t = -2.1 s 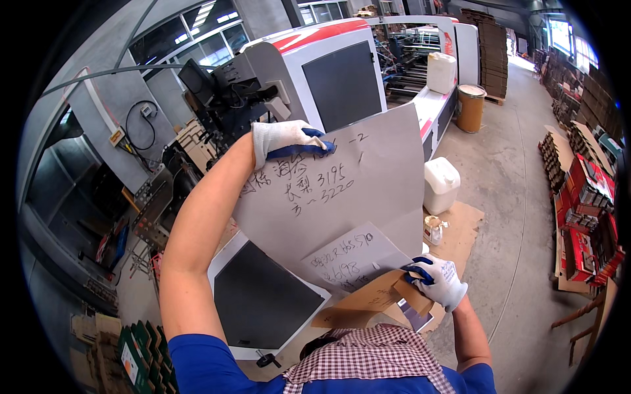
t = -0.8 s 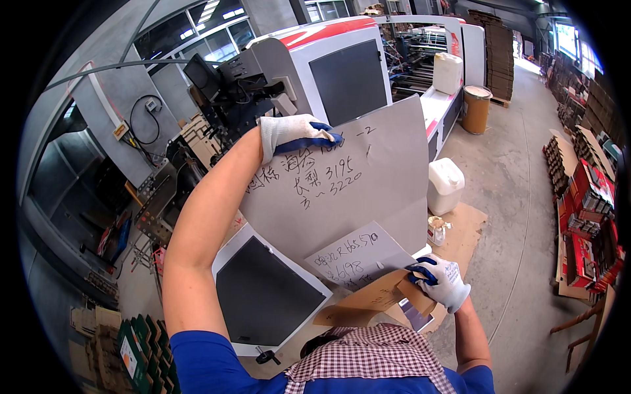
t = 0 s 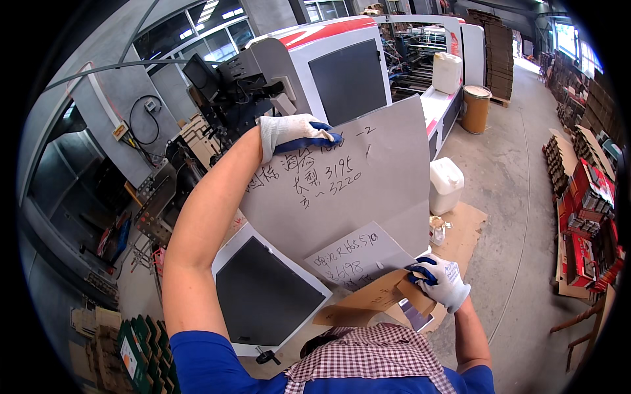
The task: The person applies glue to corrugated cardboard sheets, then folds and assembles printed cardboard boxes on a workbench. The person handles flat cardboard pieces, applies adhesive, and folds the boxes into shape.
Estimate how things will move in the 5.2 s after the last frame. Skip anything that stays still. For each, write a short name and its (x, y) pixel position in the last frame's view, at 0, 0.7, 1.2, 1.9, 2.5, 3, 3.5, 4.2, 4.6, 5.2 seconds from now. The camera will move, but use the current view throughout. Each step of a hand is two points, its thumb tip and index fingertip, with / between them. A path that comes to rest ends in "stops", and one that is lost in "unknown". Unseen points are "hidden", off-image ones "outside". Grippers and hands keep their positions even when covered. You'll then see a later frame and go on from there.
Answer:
large white sheet with handwriting: (341, 191) (342, 192) (343, 190) (342, 185) (343, 181) (342, 182) (345, 179) (346, 173) (354, 161) (359, 156)
left hand: (333, 141)/(332, 146) (330, 140)/(335, 144) (330, 138)/(337, 143) (308, 149)/(338, 137) (311, 143)/(333, 132) (306, 142)/(337, 134) (312, 142)/(341, 131) (331, 127)/(333, 132) (333, 118)/(335, 124) (337, 108)/(341, 113)

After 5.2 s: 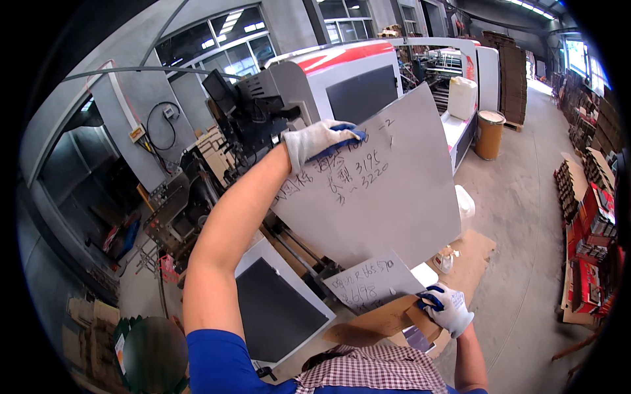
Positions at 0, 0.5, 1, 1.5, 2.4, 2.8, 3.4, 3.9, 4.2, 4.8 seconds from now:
large white sheet with handwriting: (375, 185) (401, 113) (329, 43) (318, 64) (322, 60) stops
small white card with handwriting: (374, 282) (376, 271) (385, 247) (395, 207) (405, 155) (401, 158) (403, 159) (398, 155) (395, 152) (396, 149)
brown corrugated cardboard strip: (385, 321) (379, 313) (384, 288) (393, 255) (422, 207) (418, 215) (423, 216) (422, 214) (419, 211) (430, 202)
left hand: (356, 136)/(359, 140) (335, 56)/(338, 58) (257, 42)/(268, 40) (251, 66)/(268, 63) (324, 154)/(338, 153) (349, 172)/(354, 165) (347, 172)/(352, 165) (342, 173)/(347, 165) (339, 174)/(343, 166) (336, 173)/(343, 165)
right hand: (425, 307)/(423, 297) (423, 300)/(421, 292) (423, 282)/(422, 274) (441, 248)/(440, 237) (460, 196)/(459, 185) (458, 201)/(457, 192) (460, 204)/(458, 194) (457, 200)/(456, 190) (456, 196)/(456, 186) (461, 193)/(457, 182)

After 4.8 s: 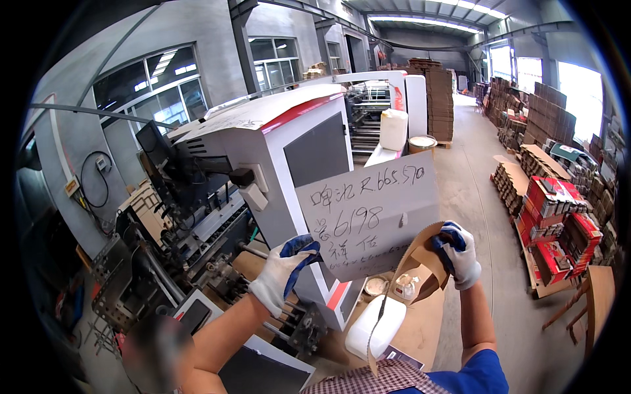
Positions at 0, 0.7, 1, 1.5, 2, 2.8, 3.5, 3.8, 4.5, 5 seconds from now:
small white card with handwriting: (370, 215) (276, 3) (282, 15) (292, 35) hidden hidden hidden hidden hidden hidden
brown corrugated cardboard strip: (406, 258) (373, 21) (272, 43) (253, 103) (253, 103) hidden hidden hidden hidden hidden
left hand: (310, 251)/(313, 239) (305, 337)/(317, 326) (302, 348)/(316, 339) (290, 352)/(301, 347) (360, 376)/(368, 368) unknown
right hand: (438, 244)/(434, 235) (350, 27)/(343, 26) (310, 45)/(306, 51) (301, 47)/(307, 51) (389, 326)/(378, 307) unknown

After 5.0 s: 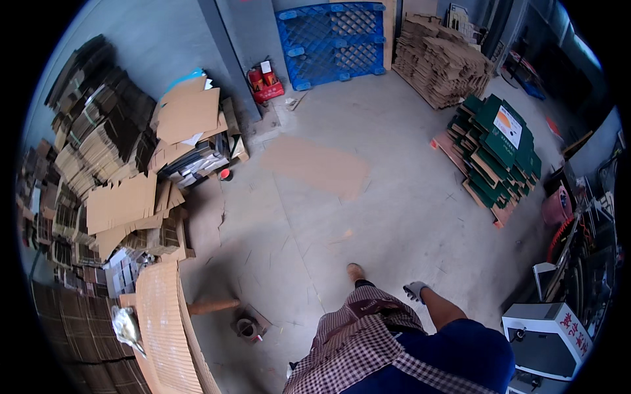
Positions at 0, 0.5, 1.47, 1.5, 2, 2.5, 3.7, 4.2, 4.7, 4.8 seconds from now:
left hand: (287, 357)/(297, 358) (283, 331)/(292, 330) unknown
right hand: (400, 286)/(404, 294) (390, 243)/(391, 249) (392, 249)/(396, 256) (391, 250)/(394, 257) (393, 241)/(395, 247) (367, 232)/(371, 236) (266, 372)/(269, 362) outside outside outside

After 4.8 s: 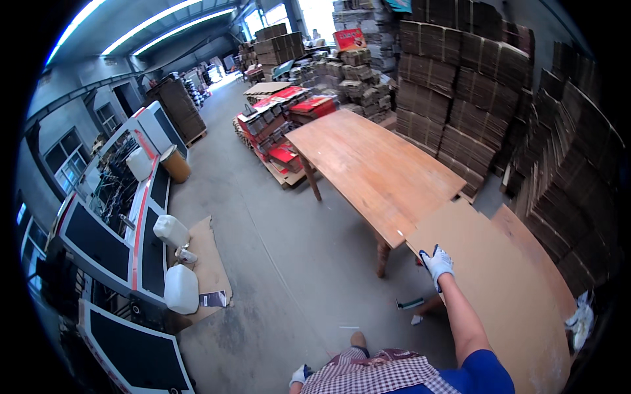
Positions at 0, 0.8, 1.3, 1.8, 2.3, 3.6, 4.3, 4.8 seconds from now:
red printed flat cardboard box: (478, 258) (487, 269) (468, 274) (457, 273) (446, 214) (367, 220) (357, 213) (355, 212)
left hand: (304, 361)/(310, 364) (289, 292)/(295, 298) (302, 249)/(301, 253) (311, 208)/(311, 214) (335, 189)/(337, 196) (364, 199)/(374, 188) (380, 196)/(383, 192) (385, 190)/(389, 185)
right hand: (421, 253)/(440, 246) (432, 232)/(454, 233) (398, 227)/(423, 231) (379, 248)/(399, 237) (400, 173)/(414, 162) (366, 226)/(368, 239) (397, 221)/(400, 222) (397, 190)/(404, 185)

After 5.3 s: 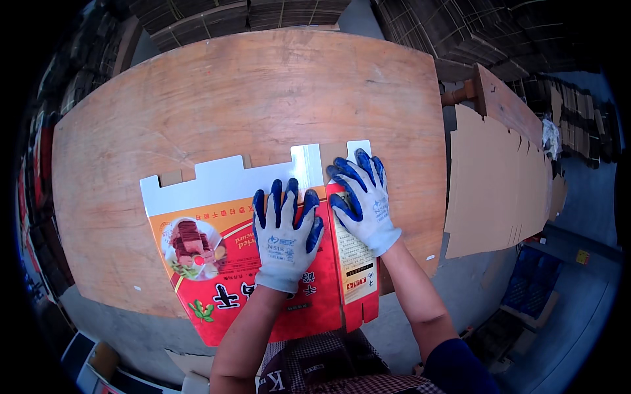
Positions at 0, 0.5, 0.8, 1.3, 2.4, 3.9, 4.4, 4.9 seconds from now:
red printed flat cardboard box: (264, 246) (265, 248) (268, 252) (287, 255) (284, 258) (384, 149) stops
red printed flat cardboard box: (491, 182) (491, 182) (491, 182) (491, 182) (533, 215) (301, 244) (301, 239) (283, 242)
left hand: (316, 224)/(310, 203) (332, 238)/(327, 207) (329, 230)/(325, 198) (328, 231)/(324, 193) (330, 237)/(320, 192) (316, 244)/(297, 209) (330, 243)/(316, 207) (335, 246)/(321, 214)
right hand: (335, 201)/(334, 172) (333, 197)/(339, 164) (334, 228)/(346, 199) (361, 304)/(376, 281) (520, 325)/(542, 294) (347, 306)/(353, 288) (444, 256)/(432, 252) (373, 183)/(372, 152)

